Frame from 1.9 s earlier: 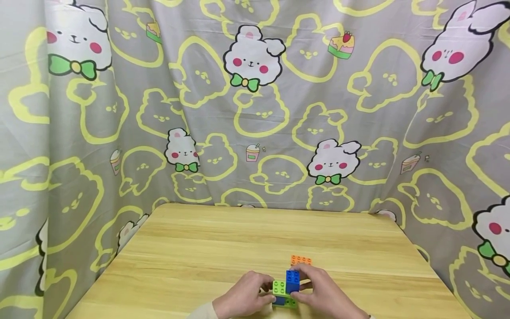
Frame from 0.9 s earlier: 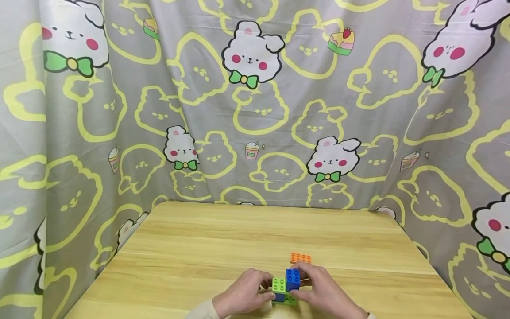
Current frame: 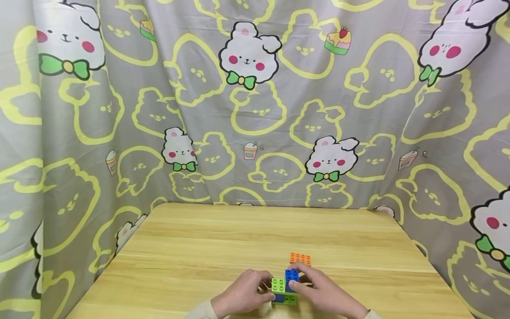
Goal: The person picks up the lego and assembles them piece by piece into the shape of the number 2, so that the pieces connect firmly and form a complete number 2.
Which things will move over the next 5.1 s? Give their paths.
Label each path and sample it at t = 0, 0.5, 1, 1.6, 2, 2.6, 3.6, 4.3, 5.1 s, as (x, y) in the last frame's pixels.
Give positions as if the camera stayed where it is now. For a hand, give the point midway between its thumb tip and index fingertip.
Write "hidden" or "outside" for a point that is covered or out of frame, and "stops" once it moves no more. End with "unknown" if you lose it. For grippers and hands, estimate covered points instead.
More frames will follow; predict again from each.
right hand: (288, 278) (289, 276) (289, 276) (288, 279) (289, 278) (289, 276) (299, 259) (301, 252) (302, 263)

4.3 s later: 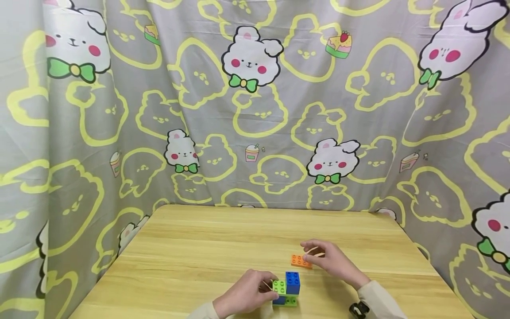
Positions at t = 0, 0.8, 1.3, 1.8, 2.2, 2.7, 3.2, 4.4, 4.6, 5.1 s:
orange flat lego plate: (301, 261) (302, 260) (301, 260) (301, 261) (301, 262) (299, 259) (297, 254) (288, 264) (287, 266) (288, 274)
left hand: (280, 295) (280, 294) (280, 294) (281, 295) (282, 293) (281, 293) (279, 279) (279, 267) (279, 269) (282, 278)
right hand: (302, 253) (304, 265) (304, 268) (305, 267) (306, 266) (304, 263) (303, 258) (293, 268) (291, 272) (291, 278)

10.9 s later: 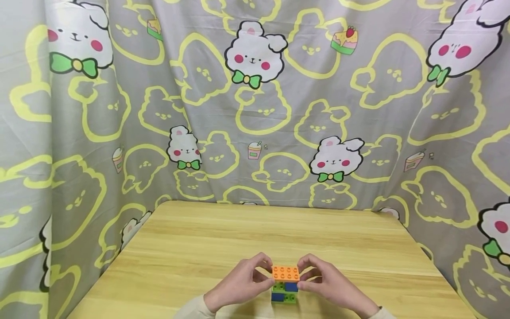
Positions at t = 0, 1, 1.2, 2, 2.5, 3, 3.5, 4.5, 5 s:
orange flat lego plate: (285, 273) (285, 272) (285, 270) (284, 262) (284, 259) (284, 259) (284, 259) (283, 261) (283, 264)
blue square lego brick: (292, 286) (290, 286) (290, 284) (290, 275) stops
right hand: (298, 280) (296, 279) (296, 278) (295, 273) (293, 270) (292, 268) (292, 268) (293, 272) (294, 273)

